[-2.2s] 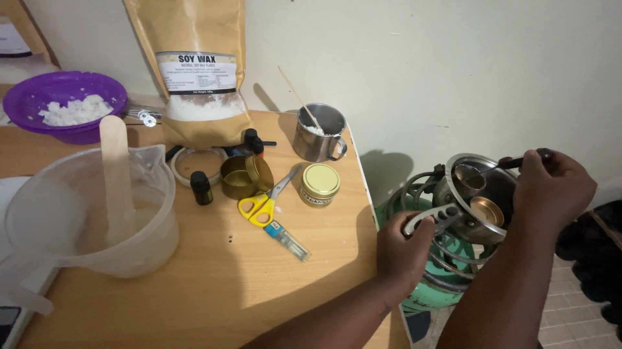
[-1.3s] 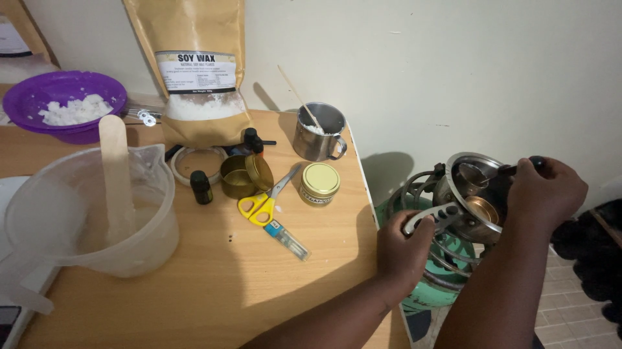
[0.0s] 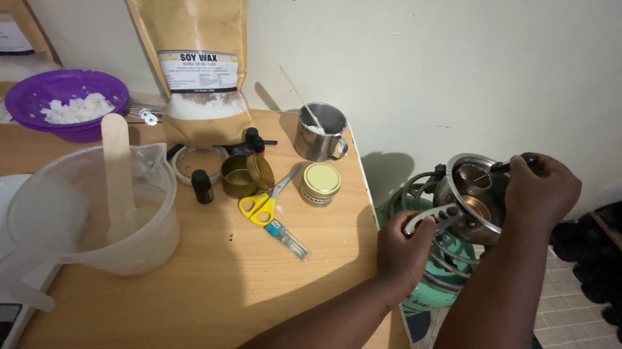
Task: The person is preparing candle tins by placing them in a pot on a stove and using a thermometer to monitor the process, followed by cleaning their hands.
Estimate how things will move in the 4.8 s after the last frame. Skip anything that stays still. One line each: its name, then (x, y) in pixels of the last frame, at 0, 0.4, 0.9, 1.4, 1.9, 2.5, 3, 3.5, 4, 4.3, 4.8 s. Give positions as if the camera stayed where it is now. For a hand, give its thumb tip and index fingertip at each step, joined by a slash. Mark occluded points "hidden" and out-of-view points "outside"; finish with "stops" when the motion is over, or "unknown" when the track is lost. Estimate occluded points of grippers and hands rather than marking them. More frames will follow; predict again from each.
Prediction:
black-handled probe thermometer: (497, 168) (507, 174) (535, 172) (503, 173) (499, 165) (532, 166) (533, 171) (541, 178) (513, 178) (510, 172) (529, 161)
shiny gold candle tin: (475, 208) (475, 208) (475, 208) (467, 199) (465, 187) (480, 189) (485, 194) (489, 197) (491, 199) (494, 200) (498, 211)
dark metal candle tin: (475, 177) (485, 181) (508, 201) (491, 213) (491, 213) (491, 213) (491, 213) (491, 213) (491, 213) (478, 204) (467, 181)
right hand: (517, 159)/(523, 158) (526, 167)/(527, 165) (564, 163)/(563, 159) (533, 159)/(534, 160) (519, 158)/(524, 157) (564, 157)/(567, 155) (574, 156)/(582, 154) (579, 163)/(587, 158) (542, 167)/(547, 162) (537, 159)/(544, 157) (561, 151)/(563, 149)

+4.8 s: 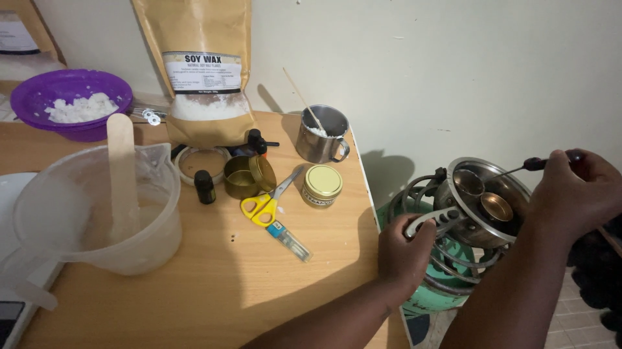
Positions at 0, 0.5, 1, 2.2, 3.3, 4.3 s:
black-handled probe thermometer: (529, 165) (528, 165) (503, 170) (497, 175) (502, 178) (505, 178)
right hand: (560, 156)/(563, 153) (558, 155)/(562, 154) (527, 161)/(531, 159) (515, 164)/(517, 161) (520, 166)/(523, 166) (522, 165)/(525, 170)

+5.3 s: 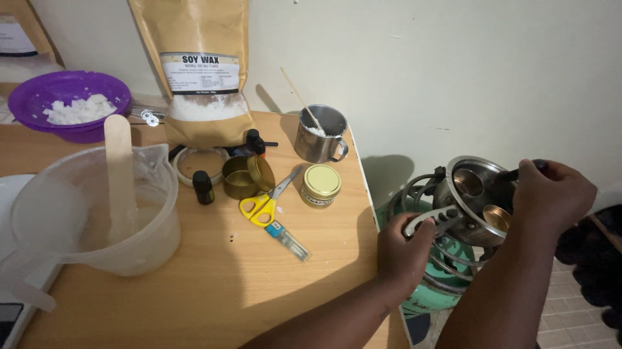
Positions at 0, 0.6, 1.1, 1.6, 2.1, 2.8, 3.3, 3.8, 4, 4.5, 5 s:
black-handled probe thermometer: (505, 176) (500, 175) (504, 178) (510, 182) (534, 171) (529, 199) (533, 208) (499, 196) (495, 194) (489, 196) (489, 196)
dark metal candle tin: (467, 183) (466, 190) (477, 184) (483, 190) (476, 187) (468, 181) stops
right hand: (526, 162)/(533, 163) (521, 162)/(525, 163) (522, 167)/(525, 167) (533, 170)/(532, 172) (585, 159)/(587, 158) (548, 193)/(552, 193) (554, 196)/(567, 191) (529, 189)/(529, 179) (525, 180)/(525, 173) (506, 196)/(503, 180) (505, 194)/(504, 184)

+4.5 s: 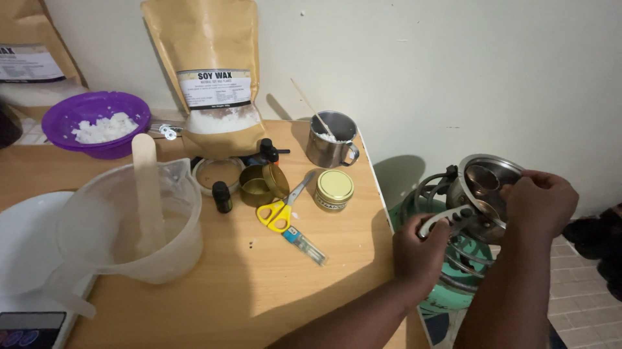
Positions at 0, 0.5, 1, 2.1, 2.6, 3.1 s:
black-handled probe thermometer: (503, 193) (504, 193) (507, 196) (576, 156) (532, 173) (526, 174)
right hand: (521, 192)/(518, 177) (520, 190)/(519, 180) (527, 183)/(524, 178) (584, 159)/(585, 164) (567, 161)/(569, 161) (559, 163)/(571, 156)

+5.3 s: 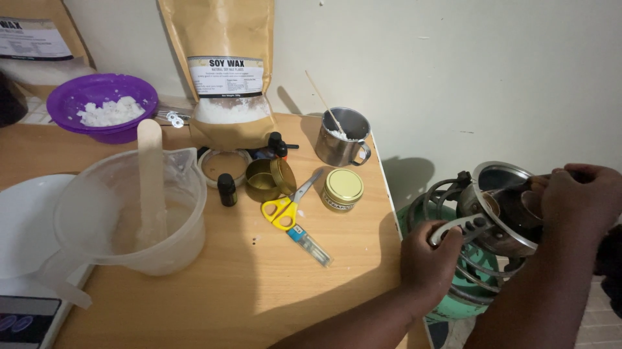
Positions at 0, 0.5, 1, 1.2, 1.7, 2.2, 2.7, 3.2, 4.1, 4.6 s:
black-handled probe thermometer: (529, 185) (545, 195) (558, 202) (553, 201) (537, 195) (537, 185) (537, 186) (546, 182) (532, 181) (535, 186)
shiny gold candle tin: (490, 205) (493, 196) (493, 196) (493, 196) (493, 196) (493, 196) (493, 196) (502, 196) (517, 206) (521, 213)
dark metal candle tin: (534, 205) (534, 213) (534, 218) (526, 218) (506, 219) (498, 212) (498, 208) (495, 202) (492, 193) (496, 191)

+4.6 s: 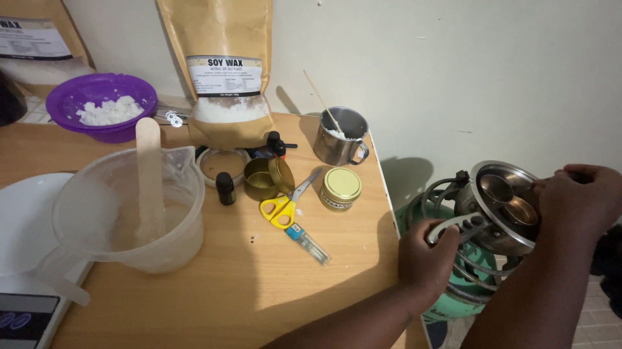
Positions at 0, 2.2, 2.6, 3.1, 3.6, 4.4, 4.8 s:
black-handled probe thermometer: (535, 185) (552, 200) (566, 201) (553, 199) (572, 177) (559, 181) (535, 183)
shiny gold candle tin: (521, 211) (524, 229) (524, 227) (511, 224) (485, 211) stops
dark metal candle tin: (496, 189) (503, 186) (503, 186) (503, 186) (503, 186) (515, 203) (518, 208)
right hand: (558, 180)/(565, 167) (576, 202)/(592, 174) (577, 197)/(591, 200) (572, 210)/(585, 179) (613, 163)/(597, 172) (579, 177)/(591, 165) (547, 179)/(557, 168)

